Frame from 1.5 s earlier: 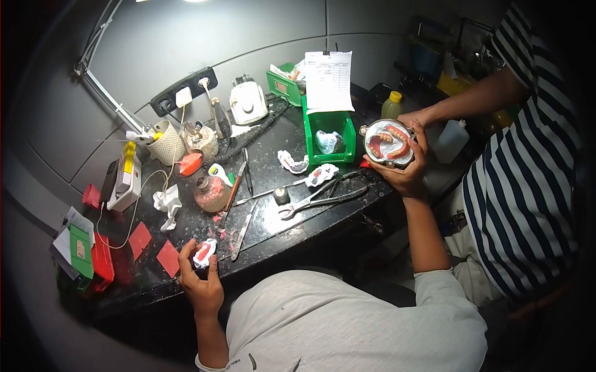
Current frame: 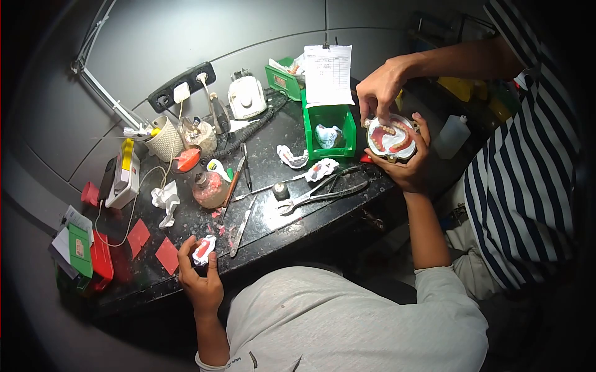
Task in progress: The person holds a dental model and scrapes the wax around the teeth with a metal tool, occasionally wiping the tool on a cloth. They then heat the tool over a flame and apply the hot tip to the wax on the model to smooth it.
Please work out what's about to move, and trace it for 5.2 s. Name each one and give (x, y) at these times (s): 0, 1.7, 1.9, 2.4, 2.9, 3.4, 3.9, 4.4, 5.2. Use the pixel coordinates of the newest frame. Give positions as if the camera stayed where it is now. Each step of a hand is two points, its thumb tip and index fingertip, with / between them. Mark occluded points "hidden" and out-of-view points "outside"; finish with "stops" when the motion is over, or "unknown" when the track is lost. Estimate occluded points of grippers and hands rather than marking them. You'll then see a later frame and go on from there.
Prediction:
round metal flask with wax dentures: (391, 139) (391, 138) (391, 138) (363, 149) (402, 132) (393, 136) (383, 142) (380, 144) (370, 156)
small white dental cast with red wax: hidden hidden (203, 248) (180, 251) stops
right hand: (369, 149)/(408, 124) (366, 153)/(407, 125) (367, 153)/(409, 124) (336, 181)/(394, 120) (387, 144)/(429, 113) (382, 149)/(418, 117) (362, 163)/(412, 121) (356, 169)/(407, 125) (350, 175)/(390, 128)

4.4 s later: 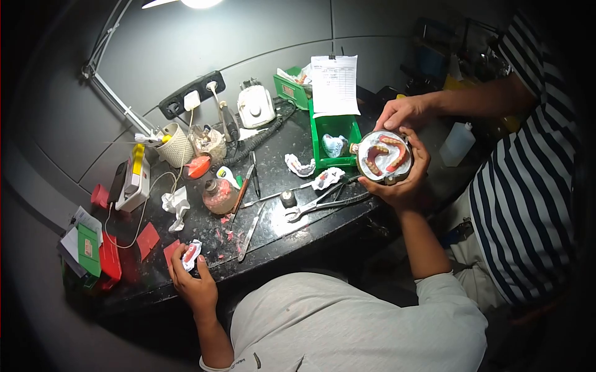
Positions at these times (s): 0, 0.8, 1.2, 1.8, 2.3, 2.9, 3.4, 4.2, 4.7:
round metal flask with wax dentures: (384, 155) (374, 167) (368, 172) (377, 161) (377, 164) (378, 164) (331, 212) (199, 276) (196, 276)
left hand: (198, 256)/(183, 243) (198, 256)/(183, 242) (198, 256)/(183, 243) (198, 256)/(184, 243) (197, 256)/(182, 242) (196, 257)/(180, 242) (240, 283)/(206, 256) (233, 302)/(176, 257) (232, 298)/(170, 261)
right hand: (360, 179)/(410, 136) (355, 185)/(394, 139) (356, 187)/(388, 143) (354, 183)/(399, 138) (354, 186)/(398, 142) (354, 188)/(398, 143) (322, 261)/(359, 165) (259, 253)/(238, 221) (268, 229)/(263, 228)

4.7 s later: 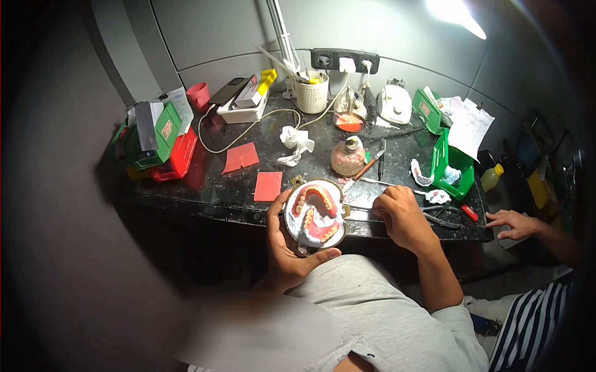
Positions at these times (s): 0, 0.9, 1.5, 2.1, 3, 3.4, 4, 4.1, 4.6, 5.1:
round metal flask with wax dentures: (315, 215) (332, 215) (335, 212) stops
flat metal wax knife: (363, 208) (434, 161) (443, 184) (442, 195) (432, 198) (414, 209) (356, 228) (355, 230) (352, 235) (357, 229)
left hand: (340, 252)/(291, 187) (350, 243)/(318, 189) (349, 237)/(318, 192) (351, 239)/(319, 193) (350, 236)/(318, 191) (353, 239)/(318, 190) (345, 241)/(319, 187) (343, 240)/(320, 186) stops
right hand: (379, 210)/(378, 207) (429, 176)/(428, 176) (424, 185)/(422, 180) (424, 187)/(419, 182) (416, 192)/(406, 184) (415, 218)/(404, 186) (360, 229)/(367, 224) (359, 231)/(368, 226) (361, 237)/(365, 231) (362, 231)/(371, 230)

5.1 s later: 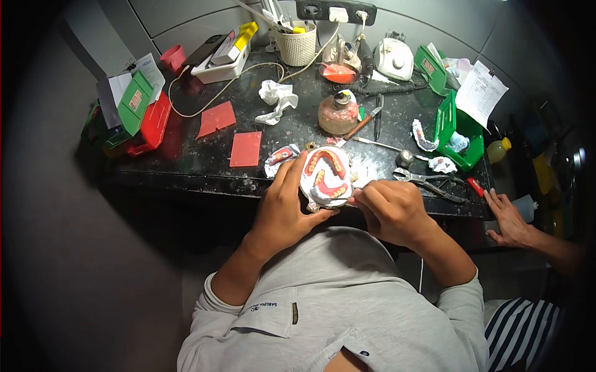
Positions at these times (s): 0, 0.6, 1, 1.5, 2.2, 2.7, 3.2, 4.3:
flat metal wax knife: (349, 199) (347, 199) (347, 200) (342, 205) (339, 206) (337, 207) (333, 209) (352, 145)
left hand: (328, 209)/(305, 150) (330, 211)/(306, 150) (333, 212)/(306, 149) (332, 211)/(306, 147) (329, 211)/(304, 149) (330, 211)/(305, 150) (329, 211)/(305, 151) (330, 212)/(286, 168)
right hand: (354, 202)/(366, 202) (351, 203)/(362, 197) (354, 205)/(364, 203) (351, 206)/(361, 208) (353, 212)/(356, 208) (349, 212)/(357, 213) (349, 215)/(355, 218) (347, 154)/(346, 142)

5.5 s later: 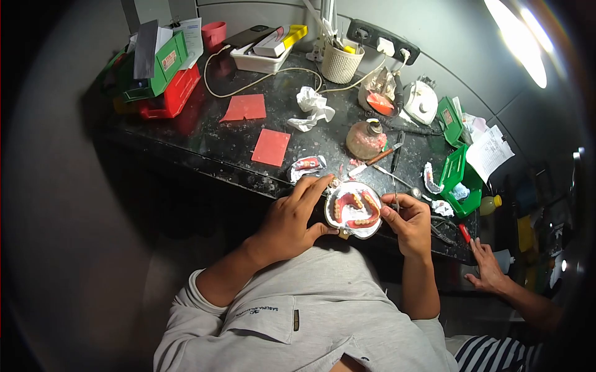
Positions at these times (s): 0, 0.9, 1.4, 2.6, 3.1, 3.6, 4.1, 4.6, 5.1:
flat metal wax knife: (396, 204) (393, 189) hidden hidden hidden hidden hidden hidden hidden
left hand: (337, 230)/(330, 174) (335, 231)/(328, 173) (353, 213)/(331, 163) (342, 191)/(339, 166) (345, 192)/(335, 166) (345, 191)/(336, 165) (343, 190)/(337, 167) (339, 199)/(334, 166) (338, 192)/(336, 168)
right hand: (380, 207)/(380, 198) (389, 199)/(395, 191) (361, 194)/(372, 192) (360, 207)/(367, 202) (354, 191)/(369, 189) (353, 198)/(368, 193) (356, 192)/(368, 192) (356, 202)/(365, 198) (351, 198)/(366, 195)

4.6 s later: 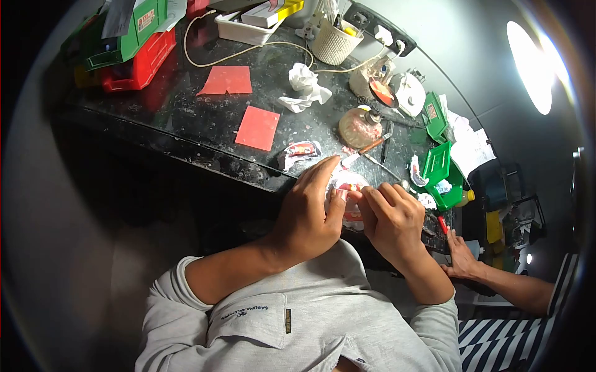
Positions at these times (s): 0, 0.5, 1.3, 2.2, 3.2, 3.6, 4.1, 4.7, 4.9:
round metal flask with wax dentures: (349, 198) (349, 200) (351, 202) (360, 202) (367, 196) (358, 191) stops
flat metal wax knife: hidden hidden hidden (393, 173) (378, 184) stops
left hand: (339, 192)/(335, 155) (338, 185)/(337, 157) (342, 185)/(339, 158) (364, 221)/(351, 155) (373, 220)/(384, 151) (371, 188)/(363, 155) (365, 180)/(363, 158) stops
right hand: (355, 196)/(366, 191) (351, 191)/(367, 189) (355, 190)/(373, 192) (398, 174)/(410, 187) (383, 186)/(387, 190) (382, 190)/(386, 193) (377, 188)/(384, 189) (384, 186)/(389, 187) (385, 187)/(390, 186)

